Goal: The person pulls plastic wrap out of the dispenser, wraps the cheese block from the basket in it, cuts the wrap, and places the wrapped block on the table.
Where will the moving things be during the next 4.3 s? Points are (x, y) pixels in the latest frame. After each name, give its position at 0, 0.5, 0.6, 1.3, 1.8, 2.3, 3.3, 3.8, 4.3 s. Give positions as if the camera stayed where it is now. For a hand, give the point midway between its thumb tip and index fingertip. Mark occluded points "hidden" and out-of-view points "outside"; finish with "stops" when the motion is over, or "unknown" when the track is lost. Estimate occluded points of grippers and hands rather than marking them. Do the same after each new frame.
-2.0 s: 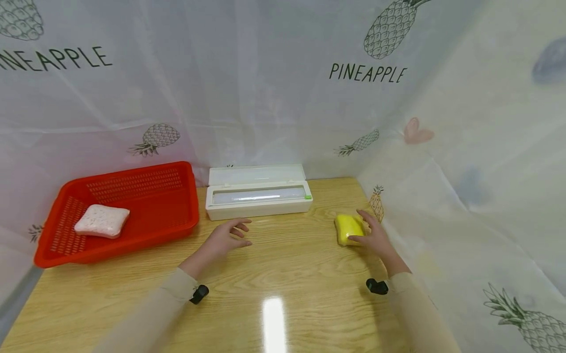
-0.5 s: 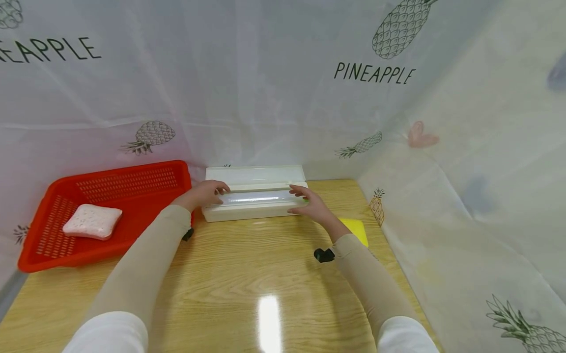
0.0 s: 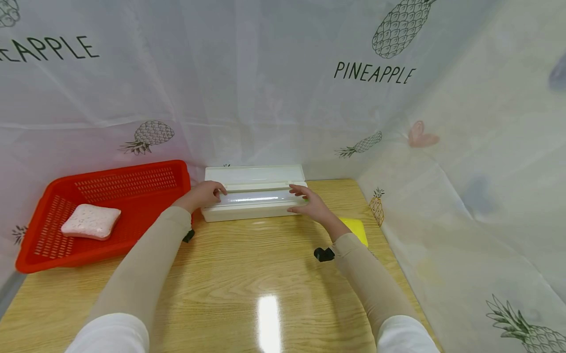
clear plastic wrap sheet: (257, 197) (257, 197) (256, 197) (255, 196) (257, 194) (258, 193) (258, 182) (256, 178) (256, 173)
left hand: (222, 199) (218, 196) (219, 194) (217, 192) (215, 192) (216, 190) (211, 177) (207, 167) (204, 155)
right hand: (290, 197) (292, 199) (292, 199) (292, 195) (297, 191) (302, 187) (307, 171) (309, 162) (313, 151)

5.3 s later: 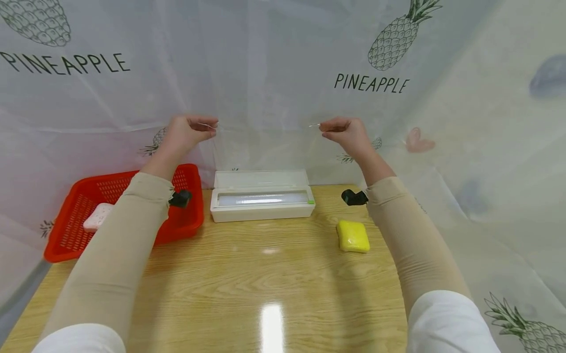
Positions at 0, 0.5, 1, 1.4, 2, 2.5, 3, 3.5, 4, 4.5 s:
clear plastic wrap sheet: (265, 160) (266, 157) (268, 161) (270, 181) (272, 213) (269, 245) (267, 256) (266, 255) (266, 261) (262, 261)
left hand: (215, 126) (214, 115) (213, 132) (206, 165) (198, 241) (203, 303) (210, 323) (214, 325) (213, 316) (172, 249)
right hand: (324, 128) (328, 117) (338, 134) (349, 161) (357, 231) (344, 286) (332, 302) (324, 300) (324, 302) (312, 267)

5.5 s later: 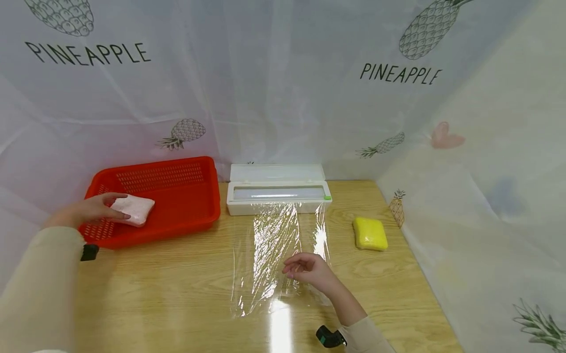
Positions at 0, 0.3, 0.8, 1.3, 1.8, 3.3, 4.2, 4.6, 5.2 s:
pale pink cheese block: (132, 209) (131, 209) (139, 206) (147, 204) (154, 201) (274, 240) (284, 274) stops
right hand: (289, 274) (288, 276) (284, 276) (280, 276) (276, 265) (290, 253) (299, 281) (299, 280) (318, 285)

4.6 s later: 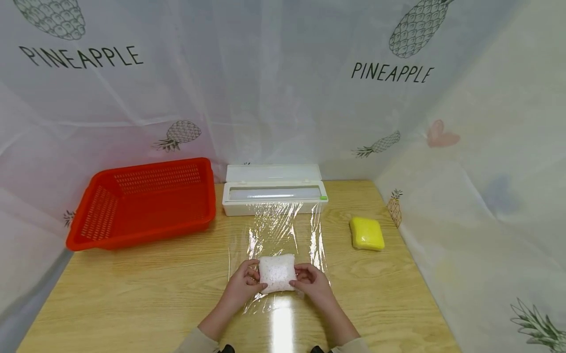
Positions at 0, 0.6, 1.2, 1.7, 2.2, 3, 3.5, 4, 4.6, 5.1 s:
left hand: (264, 278) (248, 295) (228, 323) (227, 326) (229, 326) (228, 302) (227, 286) (231, 280) (233, 281) (231, 272)
right hand: (293, 280) (313, 285) (328, 311) (332, 314) (333, 311) (333, 286) (331, 276) (325, 271) (323, 270) (328, 269)

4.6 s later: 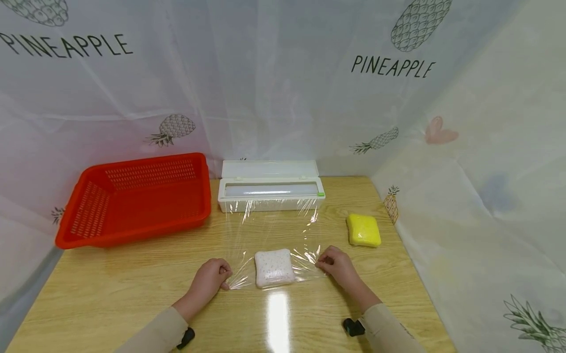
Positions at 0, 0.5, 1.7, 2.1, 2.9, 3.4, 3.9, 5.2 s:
pale pink cheese block: (273, 268) (273, 268) (274, 267) (273, 266) (273, 249) (273, 241) (272, 240) (270, 233)
clear plastic wrap sheet: (272, 244) (272, 245) (274, 245) (273, 244) (273, 230) stops
left hand: (229, 279) (227, 270) (271, 292) (271, 287) (270, 258) (266, 249) (261, 235) (248, 232)
right hand: (320, 267) (325, 266) (276, 291) (277, 285) (277, 258) (277, 248) (278, 236) (296, 229)

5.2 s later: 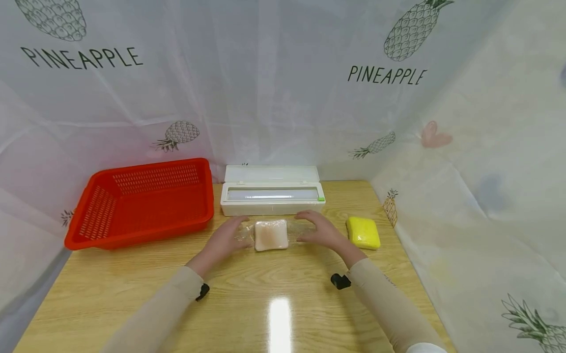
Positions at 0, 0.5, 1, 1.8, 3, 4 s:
left hand: (249, 234) (234, 250) (248, 253) (241, 244) (245, 235) (238, 241)
right hand: (296, 230) (319, 243) (311, 249) (317, 240) (321, 239) (317, 242)

